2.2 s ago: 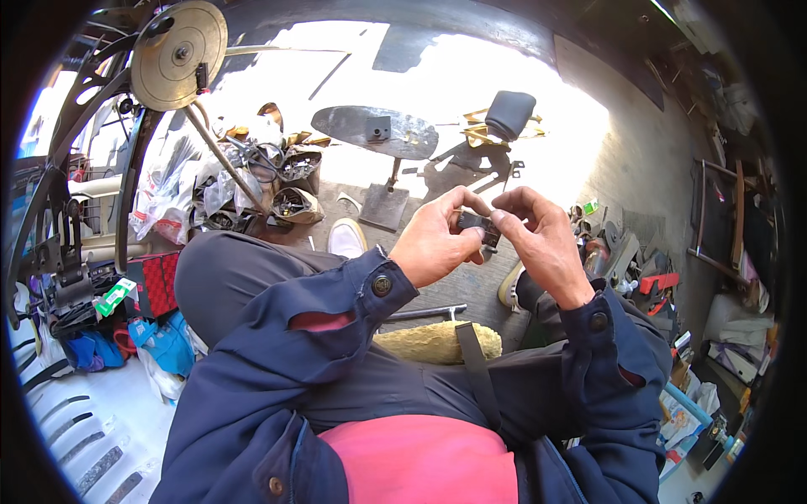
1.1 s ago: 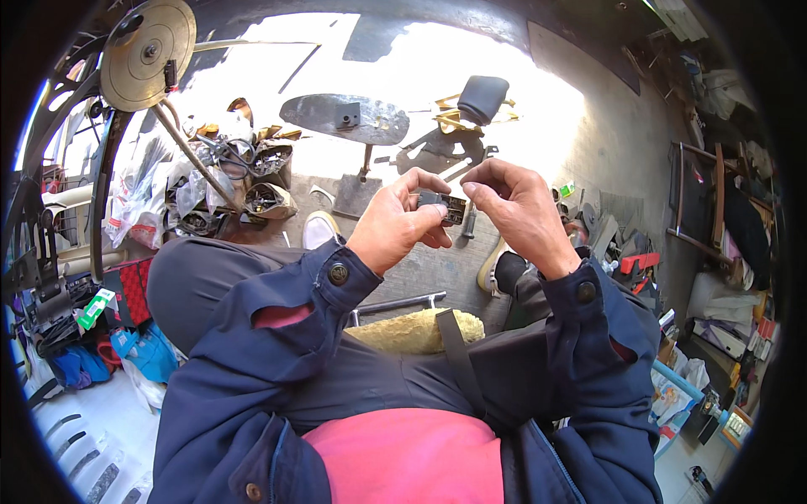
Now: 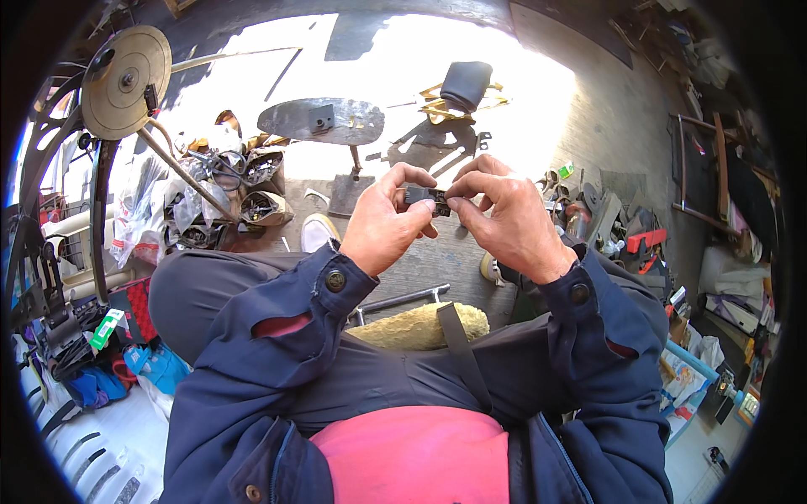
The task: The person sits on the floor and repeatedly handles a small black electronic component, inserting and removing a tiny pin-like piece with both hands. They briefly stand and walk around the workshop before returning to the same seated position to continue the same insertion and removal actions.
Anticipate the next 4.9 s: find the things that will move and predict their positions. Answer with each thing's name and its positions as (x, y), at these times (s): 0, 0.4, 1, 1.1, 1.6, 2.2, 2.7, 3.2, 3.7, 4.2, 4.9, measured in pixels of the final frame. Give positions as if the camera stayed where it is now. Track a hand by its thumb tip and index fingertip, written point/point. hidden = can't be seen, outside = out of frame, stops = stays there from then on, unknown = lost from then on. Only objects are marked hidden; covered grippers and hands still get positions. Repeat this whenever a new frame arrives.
small black electronic component: (426, 200) (426, 200) (425, 197) (426, 197) (426, 196) (426, 196) (429, 197) (438, 200) (429, 195) (454, 192) (414, 183)
left hand: (432, 206)/(432, 187) (431, 204)/(432, 185) (426, 198)/(427, 180) (427, 197)/(427, 180) (428, 196)/(428, 179) (429, 198)/(429, 181) (430, 199)/(431, 180) (441, 205)/(440, 183) (431, 202)/(432, 177) (433, 206)/(458, 186) (416, 186)/(415, 163)
right hand: (457, 203)/(455, 195) (456, 208)/(452, 201) (454, 216)/(452, 195) (453, 216)/(453, 195) (452, 215)/(453, 195) (452, 217)/(454, 197) (455, 207)/(453, 179) (461, 207)/(449, 204) (467, 203)/(450, 193) (491, 182)/(448, 184) (474, 205)/(454, 187)

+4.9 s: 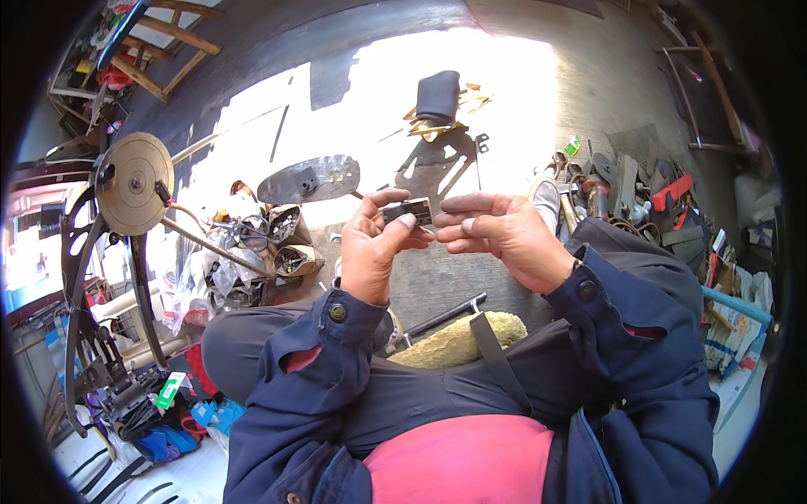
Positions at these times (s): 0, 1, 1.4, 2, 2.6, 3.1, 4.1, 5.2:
small black electronic component: (407, 213) (418, 220) (420, 222) (420, 222) (419, 222) (420, 222) (433, 233) (416, 221)
tiny metal pin: hidden hidden hidden hidden hidden hidden (454, 226) (441, 189)
left hand: (408, 217)/(404, 194) (419, 222)/(415, 201) (421, 223)/(416, 202) (421, 222)/(417, 203) (421, 223)/(418, 202) (421, 222)/(419, 202) (432, 238)/(430, 208) (415, 223)/(415, 197)
right hand: (466, 220)/(446, 206) (475, 220)/(455, 202) (473, 211)/(459, 201) (477, 223)/(459, 201) (469, 217)/(457, 204) (471, 216)/(455, 207) (461, 218)/(455, 221) (449, 187)/(438, 182)

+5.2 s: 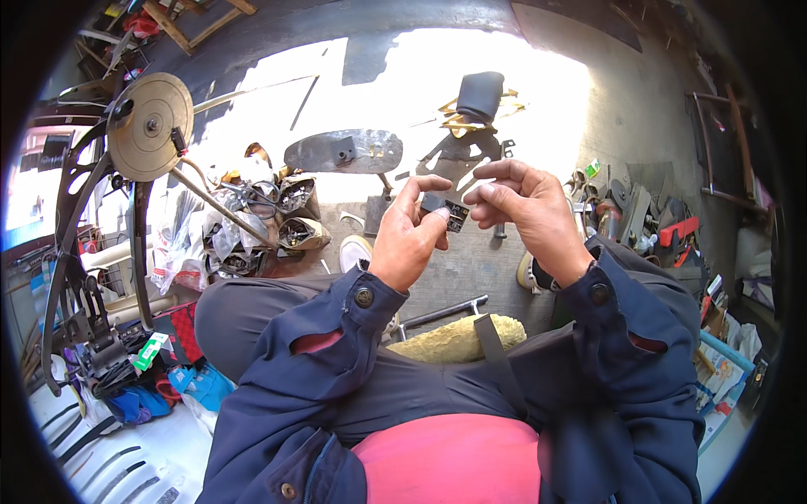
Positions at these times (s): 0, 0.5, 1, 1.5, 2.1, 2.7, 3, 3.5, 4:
small black electronic component: (445, 212) (440, 225) (435, 225) (439, 220) (476, 208) (471, 214) stops
tiny metal pin: (478, 184) (408, 154) (399, 142) hidden hidden hidden hidden hidden hidden
left hand: (444, 214)/(447, 188) (439, 230)/(442, 201) (435, 232)/(436, 199) (437, 225)/(437, 187) (470, 226)/(468, 179) (479, 244)/(469, 179) (478, 246)/(470, 181) (480, 246)/(460, 184) (478, 247)/(461, 188)
right hand: (487, 184)/(475, 177) (420, 154)/(411, 149) (411, 143)/(399, 134) (460, 195)/(452, 198) (492, 218)/(483, 209) (484, 218)/(473, 211) (484, 218)/(471, 216) stops

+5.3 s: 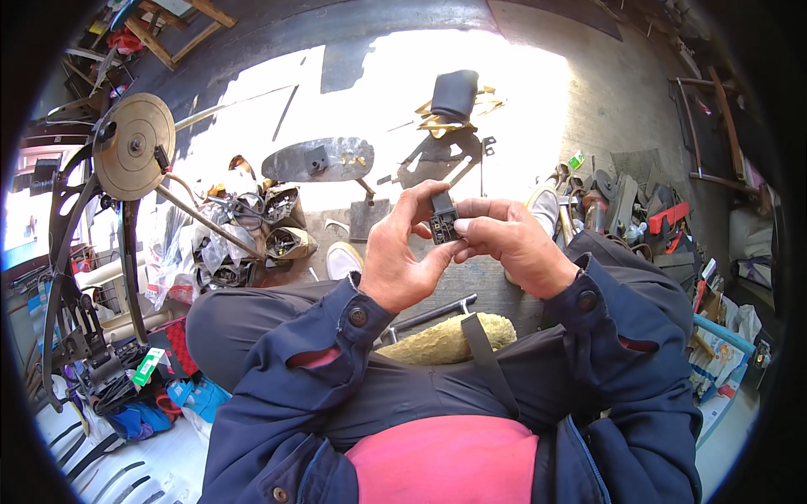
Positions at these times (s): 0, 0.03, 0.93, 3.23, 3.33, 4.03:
small black electronic component: (444, 218) (444, 218) (445, 216) (544, 123) (537, 111) (630, 380)
left hand: (455, 247)/(443, 184) (453, 247)/(442, 184) (457, 244)/(446, 180) (302, 367)/(305, 337) (303, 367)/(305, 337) (418, 483)/(436, 438)
right hand: (463, 222)/(447, 216) (465, 221)/(447, 215) (459, 224)/(442, 216) (546, 117)/(517, 120) (531, 119)/(511, 117) (622, 371)/(609, 352)

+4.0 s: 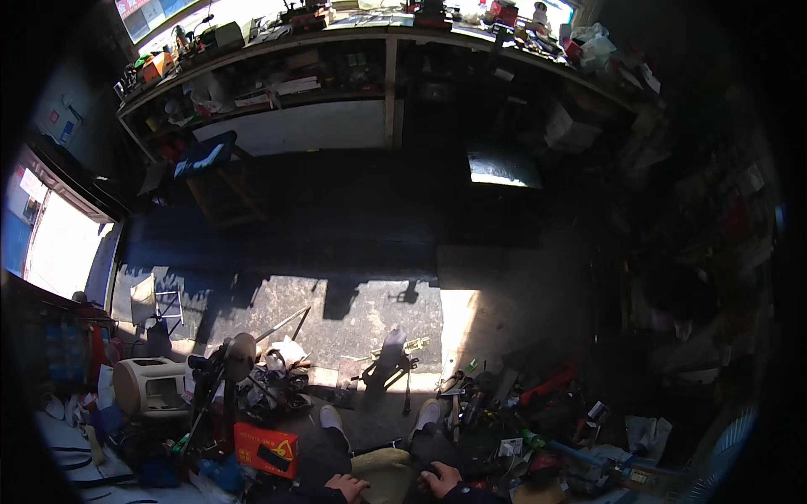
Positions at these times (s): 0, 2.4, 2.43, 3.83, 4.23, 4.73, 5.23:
small black electronic component: (429, 474) (274, 98) (268, 97) (133, 168) (132, 166) (118, 151) (104, 165)
left hand: (358, 499)/(365, 486) (234, 294)/(237, 301) (234, 287)/(236, 294) (154, 293)/(160, 301) (138, 289)/(145, 300) (110, 229)/(114, 237) (103, 245)/(107, 253)
right hand: (421, 470)/(423, 465) (271, 100)/(270, 106) (265, 99)/(264, 106) (132, 169)/(133, 173) (130, 166)/(131, 171) (116, 151)/(117, 155) (102, 168)/(103, 170)

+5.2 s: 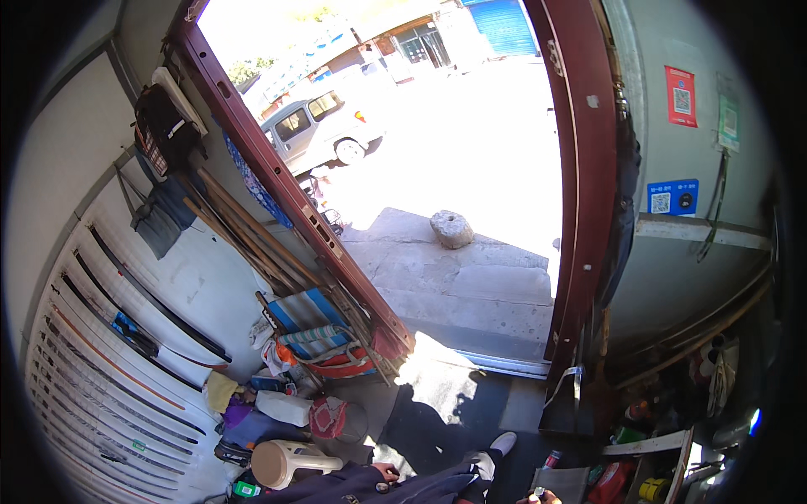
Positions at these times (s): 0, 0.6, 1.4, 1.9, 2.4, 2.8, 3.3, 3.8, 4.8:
small black electronic component: (538, 494) outside outside outside outside outside hidden hidden hidden
left hand: (400, 478)/(399, 472) (441, 410)/(441, 406) (490, 426)/(491, 424) outside outside outside unknown
right hand: (529, 495)/(529, 490) (542, 444)/(543, 438) outside outside outside outside unknown

